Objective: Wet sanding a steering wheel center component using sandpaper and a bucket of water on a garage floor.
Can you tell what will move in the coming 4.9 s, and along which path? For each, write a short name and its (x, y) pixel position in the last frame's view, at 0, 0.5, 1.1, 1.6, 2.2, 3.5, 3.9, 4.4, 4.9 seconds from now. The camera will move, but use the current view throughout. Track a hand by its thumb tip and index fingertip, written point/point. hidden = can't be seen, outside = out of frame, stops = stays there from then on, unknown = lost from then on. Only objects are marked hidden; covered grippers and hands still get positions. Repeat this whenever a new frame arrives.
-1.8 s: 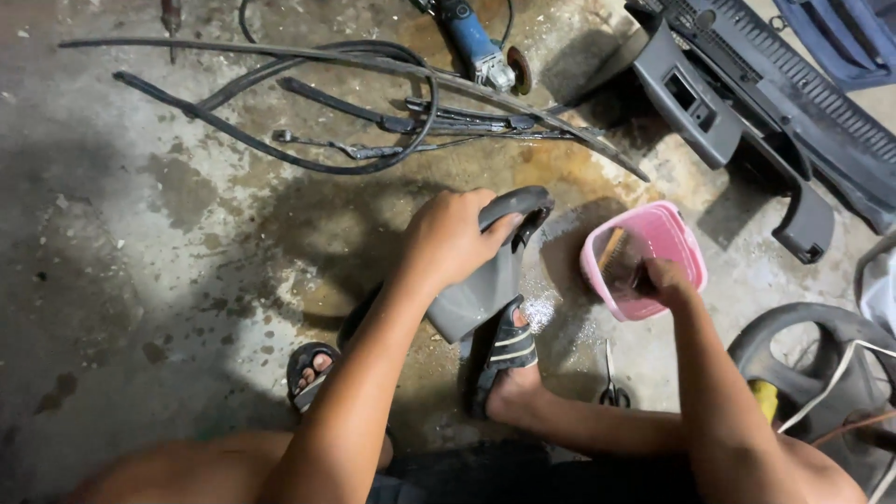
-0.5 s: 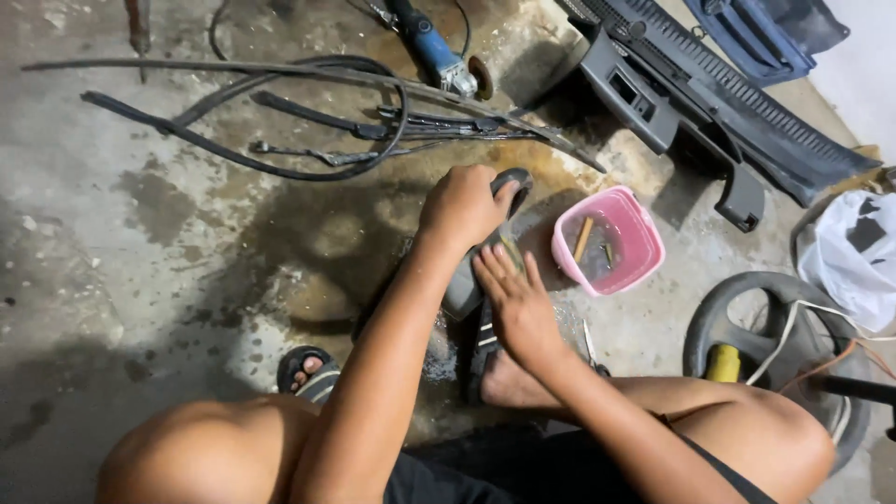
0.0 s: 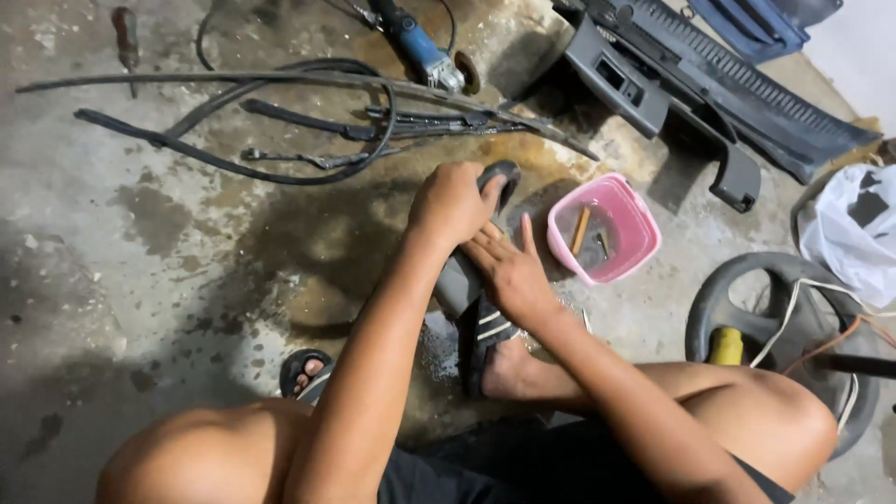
folded sandpaper piece: hidden hidden hidden hidden hidden hidden (516, 306) (526, 308) (539, 318)
left hand: (496, 178)/(481, 189) (496, 181)/(481, 196) (496, 181)/(486, 196) (493, 182)/(484, 197) (500, 187)/(490, 199) (495, 181)/(475, 206) (494, 181)/(474, 199) stops
right hand: (487, 269)/(460, 237) (484, 292)/(462, 265) (476, 302)/(458, 265) (474, 289)/(454, 266) (451, 309)/(461, 249) (452, 317)/(461, 268) (518, 310)/(519, 306) (522, 304)/(525, 300) (521, 306)/(541, 309)

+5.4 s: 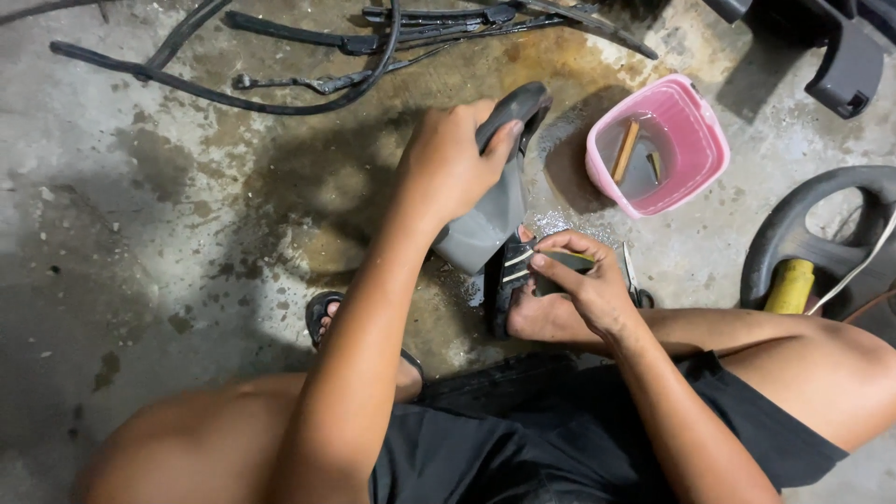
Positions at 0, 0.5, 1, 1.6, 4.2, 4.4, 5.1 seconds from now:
gray steering wheel: (479, 210) (477, 214) (473, 211) (478, 206) (449, 206) (448, 206) (463, 214)
folded sandpaper piece: (561, 272) (559, 274) (505, 196) hidden hidden hidden hidden
right hand: (521, 261)/(527, 249) (524, 296)/(533, 259) (503, 236)/(487, 215) (473, 257)/(451, 216) (493, 253)/(461, 213) (494, 254)/(458, 214) (430, 297)/(448, 188)

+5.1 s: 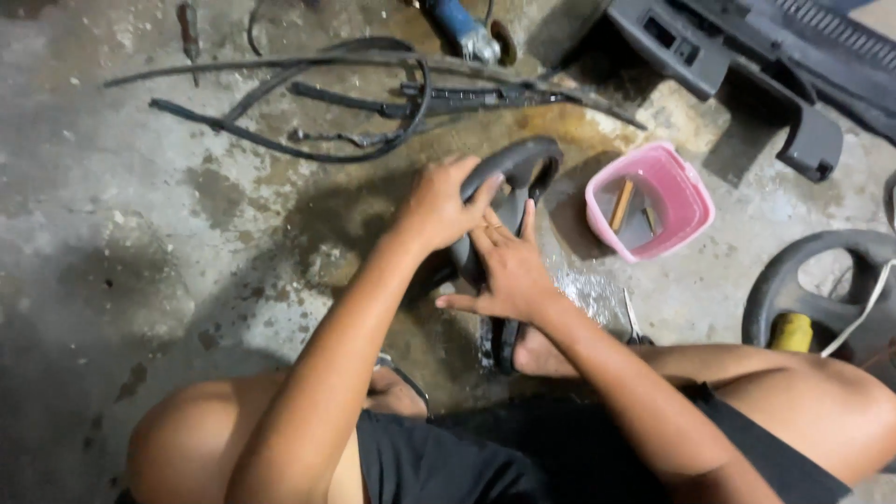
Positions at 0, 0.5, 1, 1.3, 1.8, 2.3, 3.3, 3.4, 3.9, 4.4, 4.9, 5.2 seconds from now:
gray steering wheel: (476, 228) (477, 212) (478, 223) (485, 219) (488, 217) (490, 227) (486, 220) (487, 227) (493, 220) (489, 215) (488, 207) (488, 205)
left hand: (495, 173)/(485, 169) (495, 176)/(490, 169) (502, 174)/(499, 164) (507, 174)/(500, 164) (516, 174)/(505, 166) (516, 176)/(513, 166) (518, 175)/(517, 166) (517, 170)/(513, 162) (521, 173)/(510, 171) (498, 132)/(486, 147) (478, 124)/(471, 138) (475, 121)/(471, 140)
right hand: (443, 302)/(464, 208) (425, 309)/(465, 211) (460, 306)/(486, 214) (463, 306)/(492, 212) (471, 293)/(500, 204) (477, 278)/(500, 204) (488, 262)/(504, 194) (475, 269)/(500, 198) (465, 267)/(490, 212) (486, 263)/(513, 190) (505, 253)/(506, 199) (503, 257)/(497, 206)

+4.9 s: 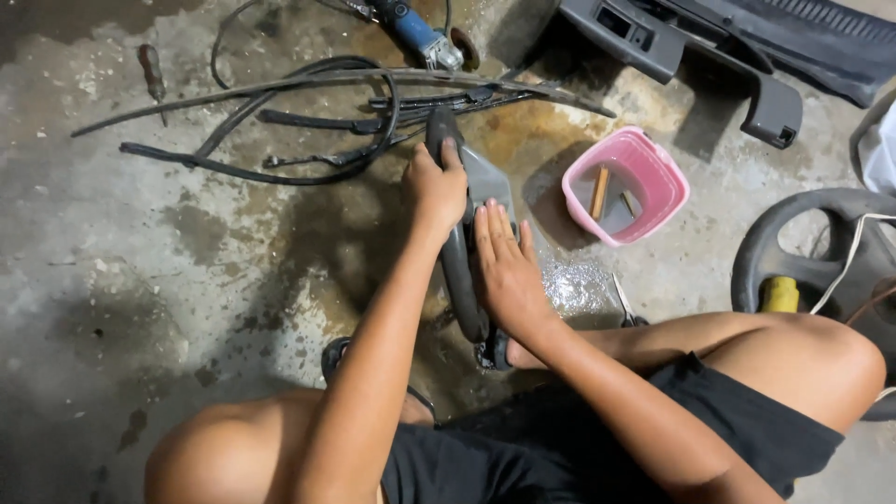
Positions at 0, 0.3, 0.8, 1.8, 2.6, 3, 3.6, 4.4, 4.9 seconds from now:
gray steering wheel: (466, 221) (466, 219) (464, 218) (455, 223) (450, 222) (440, 225) (457, 235) stops
left hand: (447, 142)/(442, 156) (444, 140)/(442, 158) (444, 138)/(443, 155) (435, 142)/(433, 158) (437, 143)/(433, 159) (435, 163)/(428, 173) (450, 171)/(458, 196) (440, 149)/(466, 214) (451, 149)/(467, 182)
right hand: (489, 263)/(482, 212) (487, 268)/(475, 220) (475, 277)/(471, 216) (462, 268)/(463, 225) (456, 280)/(457, 228) (459, 261)/(471, 202) (451, 225)/(483, 180) (473, 226)/(476, 193) (467, 228)/(487, 188)

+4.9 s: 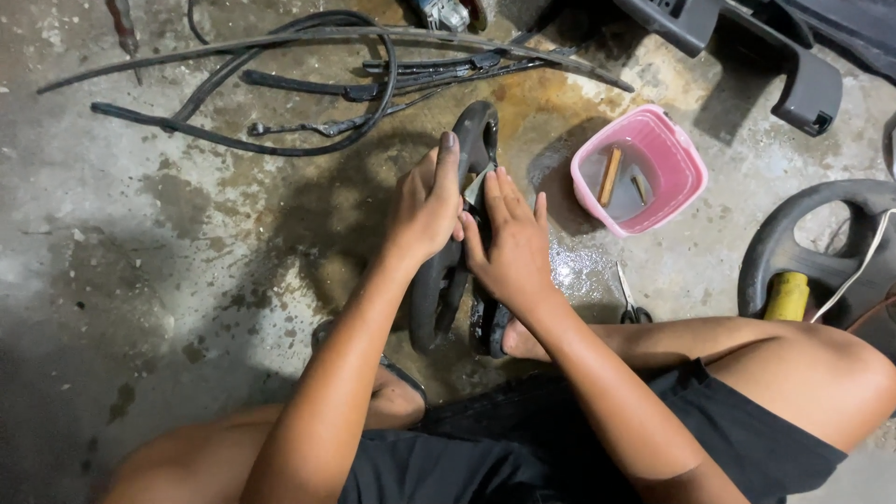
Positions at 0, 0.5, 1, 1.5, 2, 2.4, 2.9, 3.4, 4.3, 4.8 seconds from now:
gray steering wheel: (459, 228) (461, 237) (449, 232) (453, 235) (450, 238) (454, 233) (461, 235) (462, 235) (450, 229) (435, 224)
folded sandpaper piece: (477, 189) hidden hidden hidden (475, 187) (475, 189) hidden hidden (483, 191) (619, 205)
left hand: (449, 136)/(466, 170) (453, 144)/(464, 182) (443, 138)/(456, 184) (449, 140)/(456, 185) (452, 142)/(458, 185) (457, 139)/(460, 183) (466, 135)/(468, 184) (473, 137)/(465, 187) (453, 140)/(451, 183) (423, 165)/(423, 180)
right hand: (464, 218)/(488, 174) (466, 189)/(480, 156) (461, 210)/(485, 156) (482, 213)/(476, 180) (484, 214)/(465, 201) (496, 195)/(477, 183) (486, 190)/(478, 180) (479, 184)/(480, 180) (509, 221)/(480, 185) (624, 209)/(624, 186)

